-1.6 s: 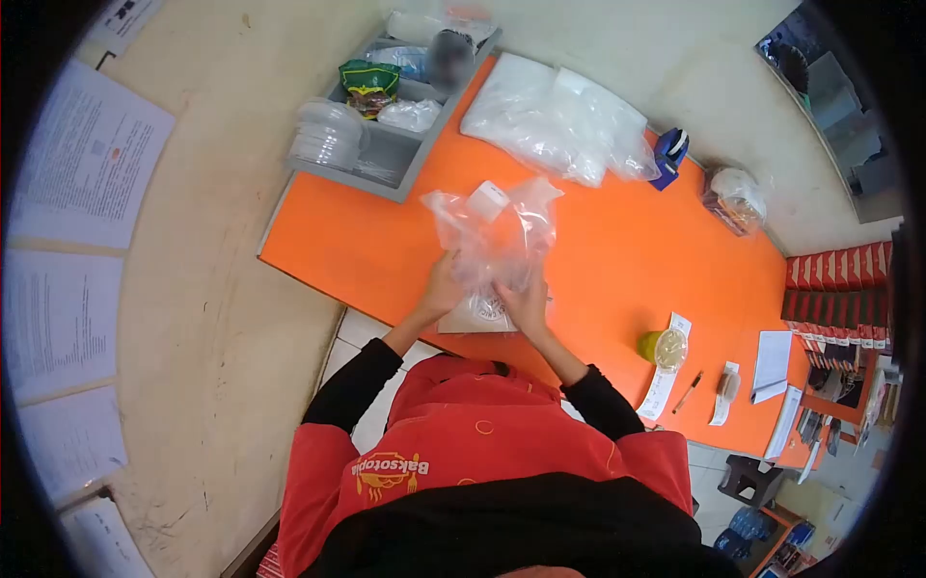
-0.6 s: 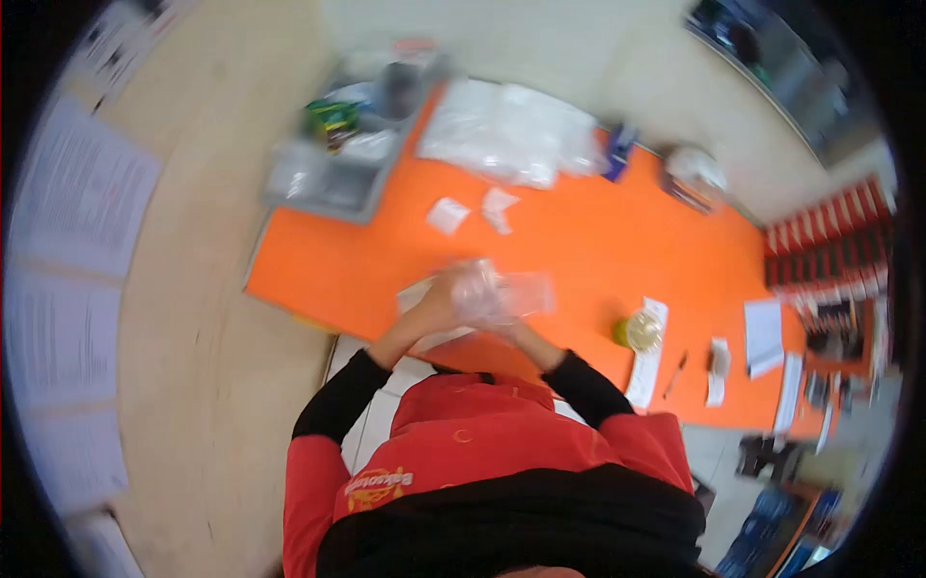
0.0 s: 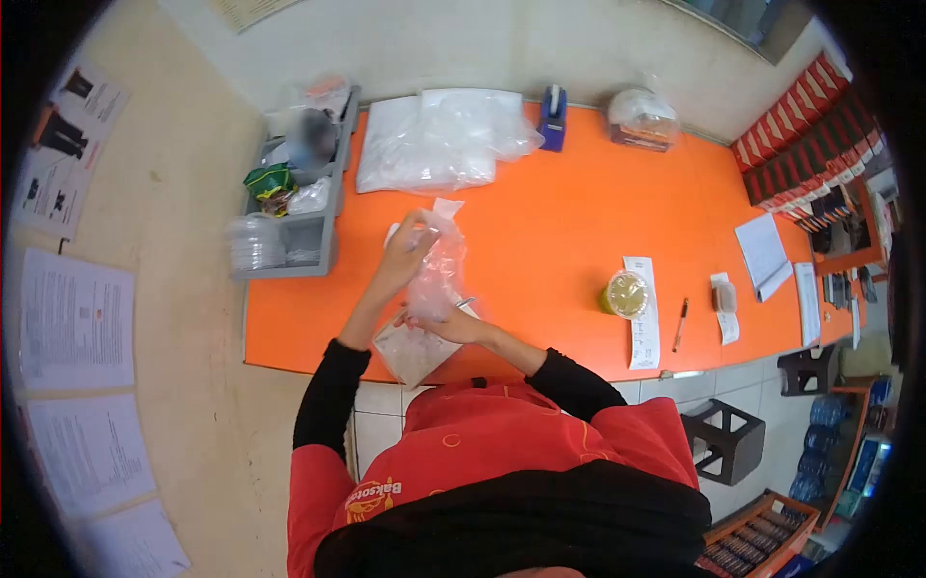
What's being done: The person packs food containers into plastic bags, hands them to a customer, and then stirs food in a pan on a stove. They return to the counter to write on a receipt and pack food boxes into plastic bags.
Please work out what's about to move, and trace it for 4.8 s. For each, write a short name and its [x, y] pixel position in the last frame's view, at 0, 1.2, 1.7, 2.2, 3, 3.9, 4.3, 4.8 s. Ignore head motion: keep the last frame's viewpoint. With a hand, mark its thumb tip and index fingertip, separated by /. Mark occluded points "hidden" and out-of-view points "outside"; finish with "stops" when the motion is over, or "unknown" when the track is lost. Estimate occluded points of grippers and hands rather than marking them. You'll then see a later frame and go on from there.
clear plastic carrier bag with white food package: [425, 311] [393, 368] [402, 340] [399, 347] [396, 339] [423, 311] [411, 340] [419, 357]
long white paper receipt: [642, 321] [404, 282] [393, 336] [400, 328] [412, 311] [423, 300] [408, 315] [385, 339]
left hand: [433, 238]/[430, 229] [335, 412]/[250, 387] [347, 402]/[264, 389] [357, 404]/[277, 384] [345, 403]/[271, 387] [422, 352]/[402, 325] [439, 345]/[436, 326] [460, 297]/[463, 288]
right hand: [414, 332]/[404, 319] [398, 317]/[385, 309] [397, 341]/[388, 344] [394, 366]/[385, 371] [408, 356]/[399, 348] [442, 337]/[435, 303] [436, 341]/[420, 313] [418, 360]/[398, 344]

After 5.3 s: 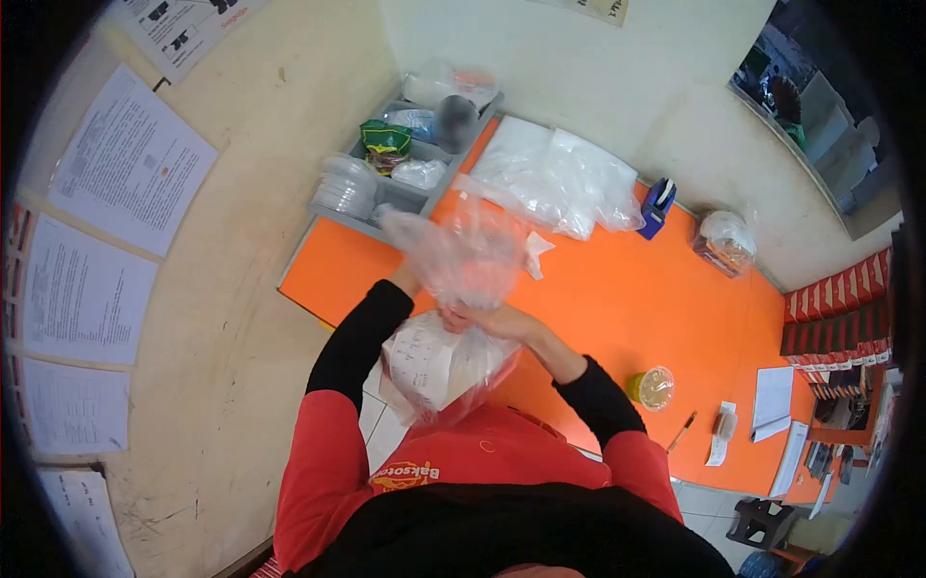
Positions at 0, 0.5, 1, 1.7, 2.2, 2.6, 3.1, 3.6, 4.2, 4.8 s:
clear plastic carrier bag with white food package: [449, 335] [451, 328] [414, 342] [418, 342] [429, 331] [434, 325] [425, 319] [411, 316] [410, 316] [485, 312]
thin clear cable tie: hidden hidden hidden hidden [383, 214] [413, 270] [414, 297] [414, 323] [426, 314] [501, 320]
left hand: [468, 228]/[494, 242] [397, 332]/[401, 312] [399, 339]/[400, 334] [405, 333]/[404, 325] [418, 333]/[417, 321] [412, 330]/[413, 314] [414, 325]/[411, 310] [405, 317]/[402, 307] [409, 317]/[405, 304] [480, 308]/[475, 296]
right hand: [450, 309]/[448, 319] [417, 322]/[401, 313] [374, 237]/[371, 232] [393, 217]/[395, 215] [393, 216]/[392, 213] [410, 276]/[411, 274] [426, 321]/[421, 308] [416, 327]/[410, 321] [421, 315]/[430, 306] [503, 307]/[501, 307]

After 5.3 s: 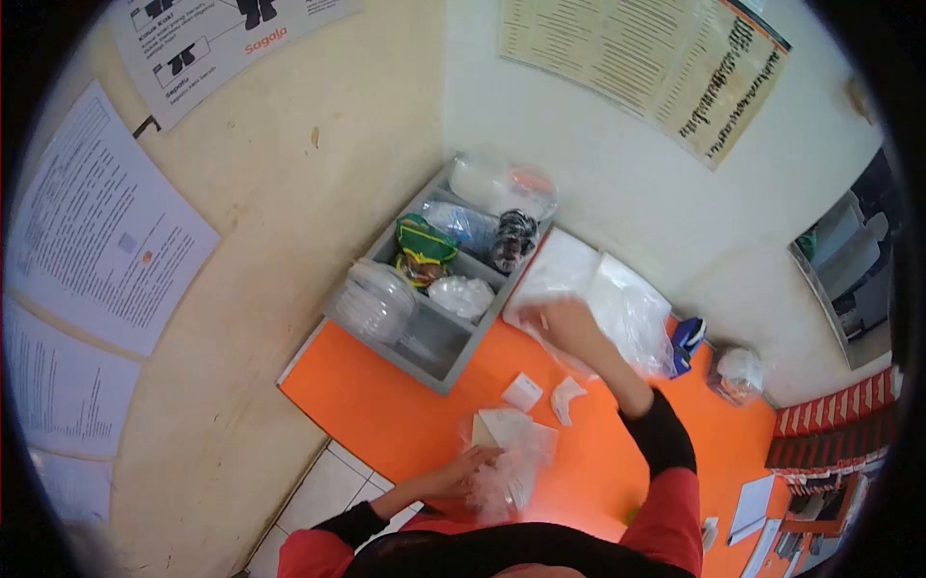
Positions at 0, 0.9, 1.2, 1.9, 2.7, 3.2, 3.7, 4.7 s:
flat pack of small clear plastic bags: hidden hidden hidden hidden [474, 177] [475, 168] [497, 207] [498, 411]
plastic-wrapped stack of clear round lids: [499, 184] [502, 189] [493, 184] [501, 197] [521, 210] stops
left hand: [484, 477]/[501, 455] [440, 320]/[449, 304] [471, 251]/[477, 233] [487, 208]/[482, 161] [460, 235]/[476, 209] [471, 242]/[478, 201] [494, 211]/[484, 188] [499, 426]/[506, 416]
right hand: [523, 330]/[520, 326] [475, 228]/[475, 219] [495, 193]/[494, 190] [504, 176]/[520, 160] [486, 199]/[490, 199] [488, 161]/[492, 158] [539, 153]/[539, 140] [489, 367]/[508, 398]

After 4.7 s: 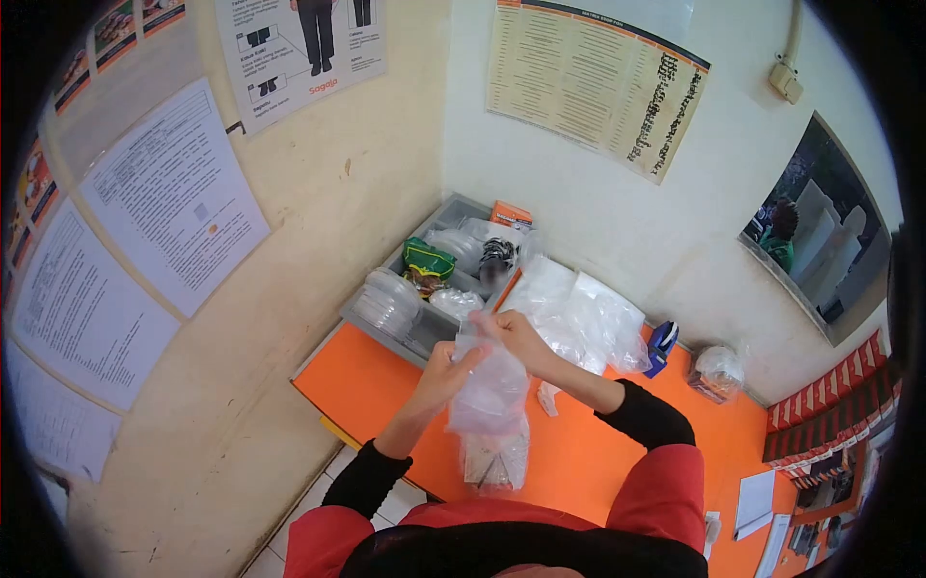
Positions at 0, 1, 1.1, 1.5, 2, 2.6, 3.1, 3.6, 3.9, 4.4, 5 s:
small clear plastic drink bag: hidden hidden [653, 253] [655, 386] [692, 471] [713, 482] [716, 469] [703, 474] [697, 462] [701, 459] [690, 458]
flat pack of small clear plastic bags: [488, 379] [464, 287] [473, 293] stops
left hand: [487, 361]/[492, 357] [475, 243]/[463, 229] [529, 245]/[524, 242] [654, 383]/[657, 383] [708, 465]/[707, 458] [705, 472]/[700, 478] [703, 475]/[711, 468] [688, 476]/[694, 471] [685, 460]/[686, 459] [701, 456]/[702, 450] [678, 474]/[685, 469]
right hand: [477, 313]/[493, 341] [675, 172]/[678, 201] [672, 220]/[677, 238] [600, 439]/[610, 436] [713, 469]/[712, 472] [721, 483]/[722, 495] [725, 456]/[726, 458] [719, 458]/[722, 463] [710, 457]/[711, 464] [700, 463]/[704, 464] [694, 461]/[695, 466]

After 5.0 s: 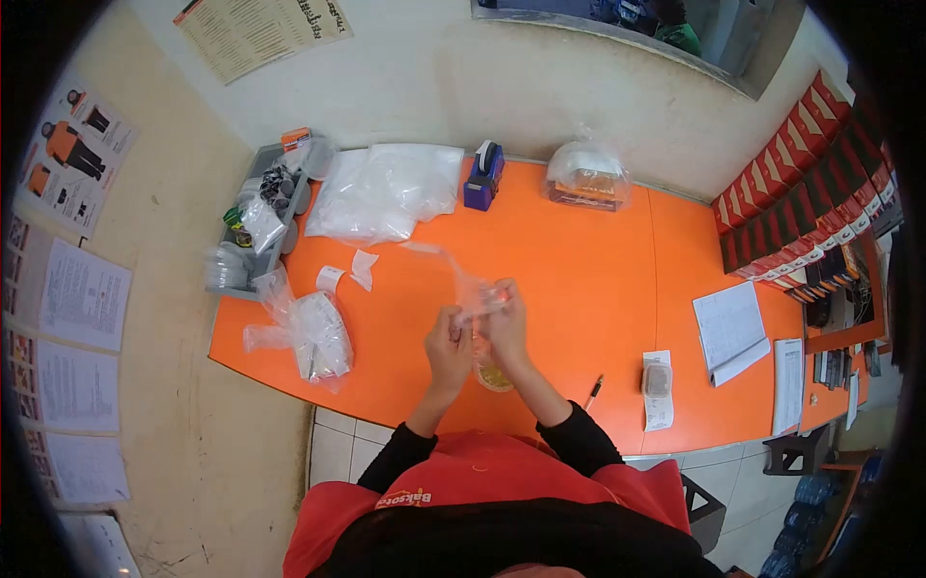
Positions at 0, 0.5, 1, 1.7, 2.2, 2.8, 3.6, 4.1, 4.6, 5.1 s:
sealed plastic cup of yellow-green drink: [492, 374] [492, 374] [492, 374] [492, 374] [492, 374] [492, 345] [480, 362] [484, 360] [480, 358] [489, 374]
small clear plastic drink bag: [470, 293] [454, 301] [467, 318] [505, 297] [437, 326] [445, 335] [465, 366] [479, 356] [473, 358] [486, 367]
left hand: [457, 318]/[458, 311] [449, 325]/[449, 321] [441, 315]/[446, 303] [493, 346]/[497, 331] [411, 326]/[419, 309] [423, 325]/[427, 321] [445, 368]/[448, 369] [459, 368]/[457, 344] [457, 375]/[455, 368] [486, 348]/[499, 350]
right hand: [485, 296]/[494, 302] [480, 303]/[484, 307] [485, 302]/[496, 291] [477, 283]/[492, 247] [490, 374]/[461, 328] [496, 363]/[503, 307] [490, 371]/[488, 328] [525, 332]/[527, 339] [504, 347]/[511, 345] [492, 346]/[492, 338]

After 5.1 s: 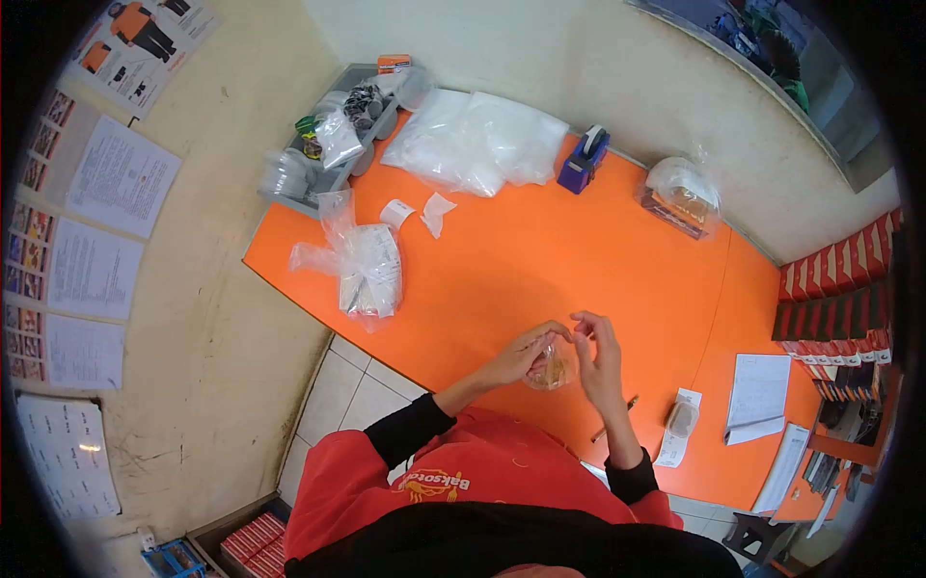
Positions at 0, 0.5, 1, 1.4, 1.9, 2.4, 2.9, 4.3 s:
left hand: [555, 340]/[566, 346] [549, 325]/[555, 347] [562, 384]/[562, 377] [554, 391]/[567, 382] [529, 389]/[535, 381] [534, 371]/[534, 368] [554, 360]/[553, 359] [360, 219]/[366, 201]
right hand: [566, 342]/[567, 333] [541, 380]/[541, 366] [549, 375]/[560, 354] [558, 373]/[563, 359] [585, 336]/[575, 357] [581, 352]/[573, 352] [560, 365]/[559, 347] [360, 235]/[371, 208]

